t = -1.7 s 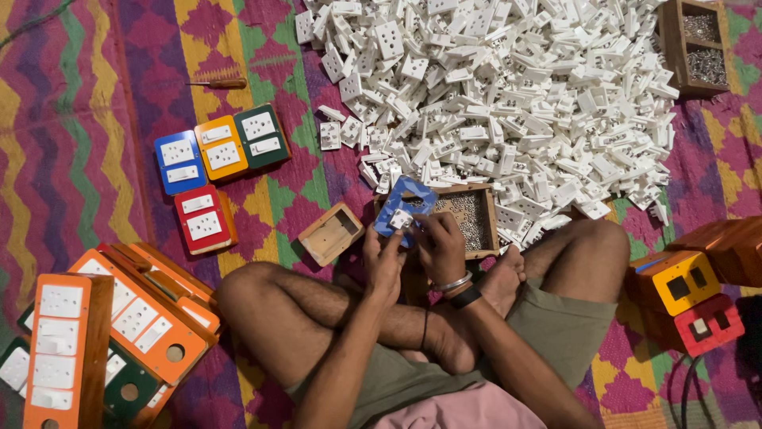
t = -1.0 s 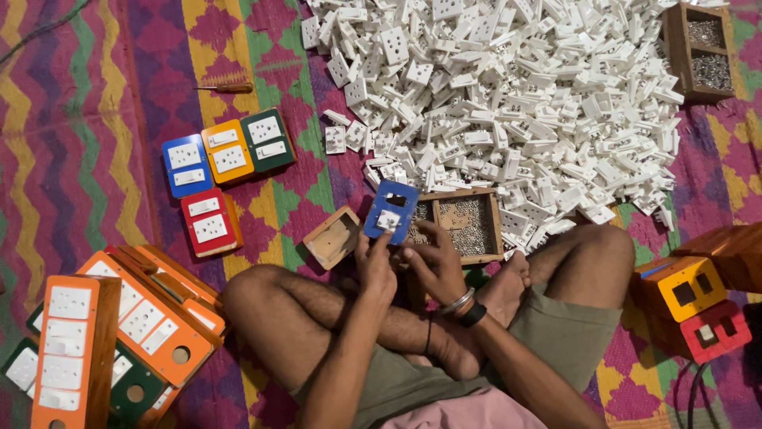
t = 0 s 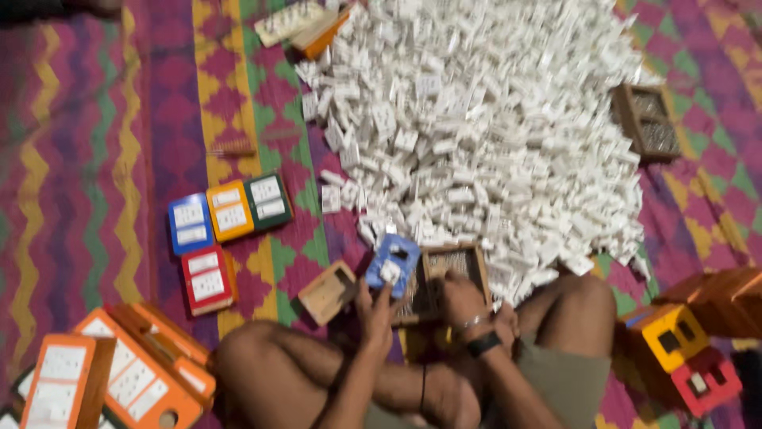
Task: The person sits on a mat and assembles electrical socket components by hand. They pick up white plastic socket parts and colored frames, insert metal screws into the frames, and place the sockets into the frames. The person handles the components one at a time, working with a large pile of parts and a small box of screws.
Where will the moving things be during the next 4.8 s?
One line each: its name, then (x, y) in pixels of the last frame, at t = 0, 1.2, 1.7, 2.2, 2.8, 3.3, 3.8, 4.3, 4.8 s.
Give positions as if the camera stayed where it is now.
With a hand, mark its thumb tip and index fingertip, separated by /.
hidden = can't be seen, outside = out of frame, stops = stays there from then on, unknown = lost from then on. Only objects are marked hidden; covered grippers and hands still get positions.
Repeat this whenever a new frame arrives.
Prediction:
blue faceplate with white socket: (392, 265) (411, 268) (416, 267) stops
left hand: (387, 282)/(377, 270) (406, 287)/(391, 268) (409, 289)/(401, 268) (406, 281)/(391, 262) (409, 293)/(406, 272) (405, 294)/(400, 271) (408, 296)/(402, 273) stops
right hand: (444, 292)/(437, 285) (418, 274)/(420, 268) (419, 275)/(421, 271) (409, 279)/(413, 274) (415, 269)/(421, 272) (411, 275)/(418, 275) (416, 270)/(421, 270) (417, 271)/(423, 269) (418, 264)/(424, 267)

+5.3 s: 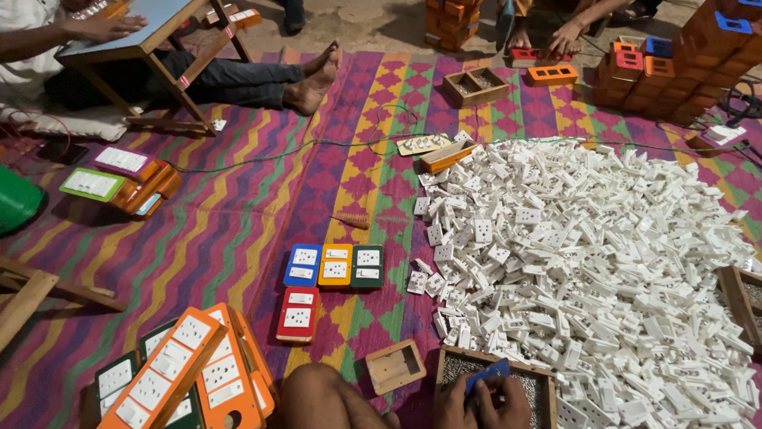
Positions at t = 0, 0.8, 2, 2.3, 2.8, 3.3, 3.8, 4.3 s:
blue faceplate with white socket: (487, 377) (494, 376) (502, 368) (505, 373) (510, 375) (500, 378) (475, 373) (479, 381)
white plastic switch: hidden hidden hidden hidden hidden hidden (531, 333) (494, 386)
left hand: (478, 398)/(477, 375) (478, 405)/(480, 378) (488, 390)/(491, 362) (490, 392)/(493, 364) (492, 394)/(495, 369) (478, 389)/(495, 376) (481, 397)/(463, 344) (470, 411)/(478, 353)
right hand: (482, 384)/(490, 385) (493, 386)/(500, 387) (504, 375)/(515, 375) (508, 376)/(520, 376) (511, 378)/(523, 381) (527, 383)/(525, 384) (529, 332)/(538, 338) (507, 386)/(503, 376)

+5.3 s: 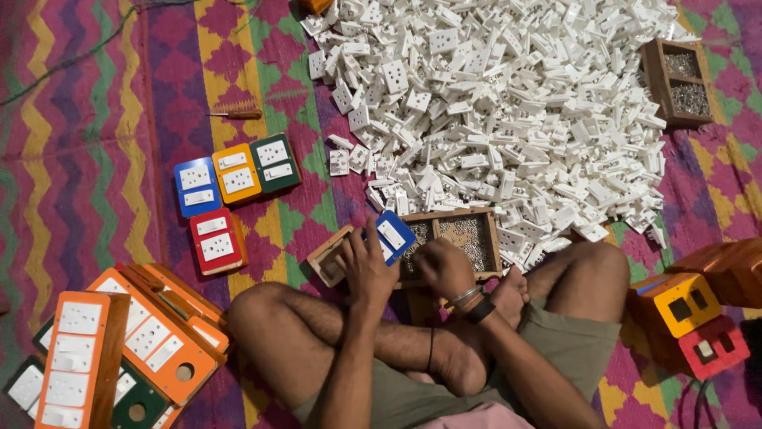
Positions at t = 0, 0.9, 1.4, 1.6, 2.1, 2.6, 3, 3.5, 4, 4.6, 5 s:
blue faceplate with white socket: (388, 240) (407, 241) (381, 232) (393, 236) (395, 238) (414, 246) (419, 249) (422, 249) (432, 256) (436, 258) (395, 234)
white plastic switch: (391, 235) (412, 238) (384, 228) (397, 233) (397, 235) (421, 246) (425, 251) (428, 250) (438, 250) (441, 250) (400, 223)
left hand: (395, 256)/(370, 216) (409, 262)/(394, 217) (389, 249)/(365, 211) (397, 255)/(376, 216) (396, 254)/(376, 215) (404, 265)/(407, 222) (407, 270)/(412, 227) (406, 271)/(416, 229) (440, 279)/(437, 247) (443, 279)/(444, 254) (372, 235)/(382, 222)
right hand: (420, 256)/(422, 254) (421, 247)/(425, 255) (411, 260)/(412, 255) (414, 263)/(412, 256) (413, 260)/(410, 255) (434, 241)/(429, 234) (429, 242)/(428, 237) (429, 240)/(438, 235) (445, 229)/(443, 230) (454, 226)/(450, 233) (451, 256)/(446, 248)

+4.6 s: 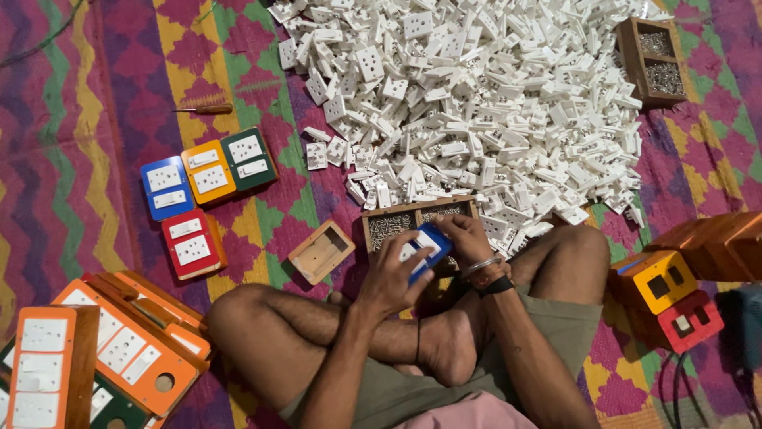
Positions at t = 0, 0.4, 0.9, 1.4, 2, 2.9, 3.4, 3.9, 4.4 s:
blue faceplate with white socket: (423, 251) (381, 230) (388, 234) (392, 235) (401, 239) (396, 240) stops
white plastic switch: (427, 243) (384, 218) (392, 222) (396, 224) (405, 227) (399, 228) (401, 227) (398, 228) (394, 227)
left hand: (430, 273)/(430, 249) (357, 232)/(367, 218) (361, 231)/(384, 225) (364, 231)/(386, 225) (379, 234)/(389, 226) (368, 236)/(394, 230) (371, 235)/(398, 232) (367, 236)/(392, 230) (364, 235)/(396, 232)
right hand: (440, 218)/(437, 225) (439, 248)/(434, 240) (439, 249)/(439, 248) (438, 244)/(440, 241) (420, 234)/(419, 237) (414, 234)/(418, 229) (417, 232)/(418, 227) (418, 235)/(418, 229) (424, 237)/(421, 229)

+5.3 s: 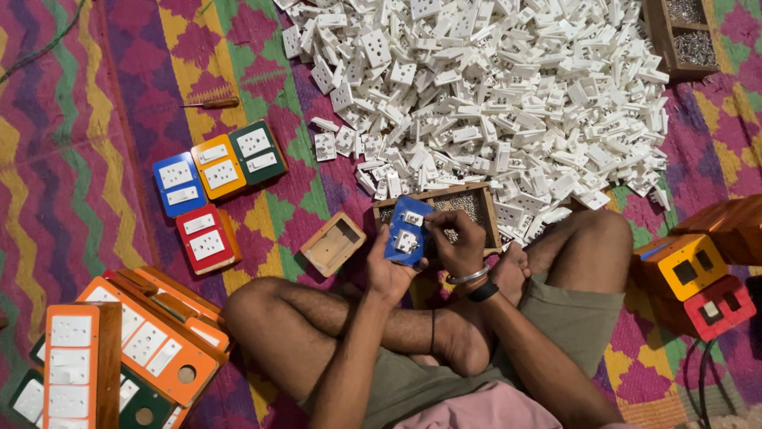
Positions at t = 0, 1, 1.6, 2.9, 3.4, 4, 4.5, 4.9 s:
blue faceplate with white socket: (408, 231) (401, 230) (403, 229) (414, 233) (397, 231) (388, 226) (400, 225) (406, 225)
white plastic switch: (412, 218) (405, 216) (407, 216) (419, 220) (398, 216) (389, 212) (403, 211) (410, 211)
left hand: (381, 227)/(404, 224) (373, 227)/(400, 219) (375, 227)/(400, 222) (395, 228)/(403, 216) (370, 226)/(397, 214) (363, 222)/(383, 212) (374, 219)/(399, 213) (383, 221)/(400, 214)
right hand: (430, 223)/(438, 221) (417, 240)/(427, 203) (424, 223)/(424, 214) (433, 212)/(441, 225) (425, 243)/(420, 222) (451, 235)/(450, 221) (444, 236)/(446, 233) (445, 221)/(448, 215)

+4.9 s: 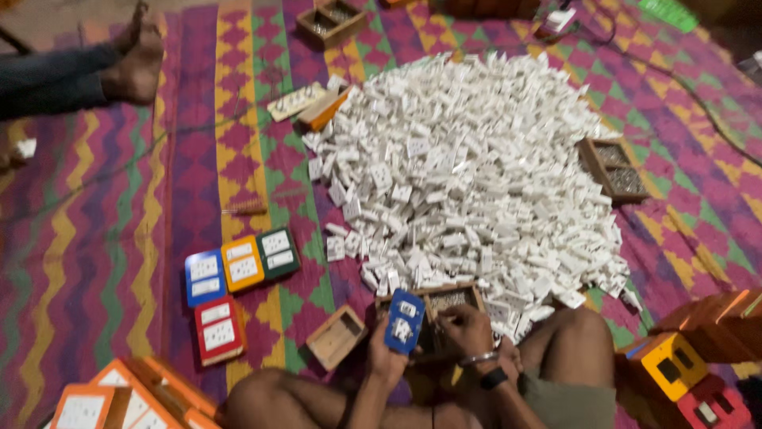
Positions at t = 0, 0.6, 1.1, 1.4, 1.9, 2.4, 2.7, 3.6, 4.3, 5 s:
left hand: (383, 318)/(398, 312) (391, 319)/(395, 314) (397, 315)/(406, 306) (396, 316)/(402, 307) (397, 318)/(404, 308) (396, 315)/(406, 305) (400, 314)/(407, 306) (399, 311)/(407, 303) (403, 311)/(410, 302) (408, 311)/(417, 305)
right hand: (440, 317)/(442, 312) (421, 309)/(421, 305) (417, 305)/(419, 303) (418, 309)/(422, 301) (417, 305)/(422, 305) (415, 310)/(422, 305) (416, 304)/(425, 307) (418, 308)/(423, 306) (421, 302)/(428, 303) (427, 296)/(432, 301)

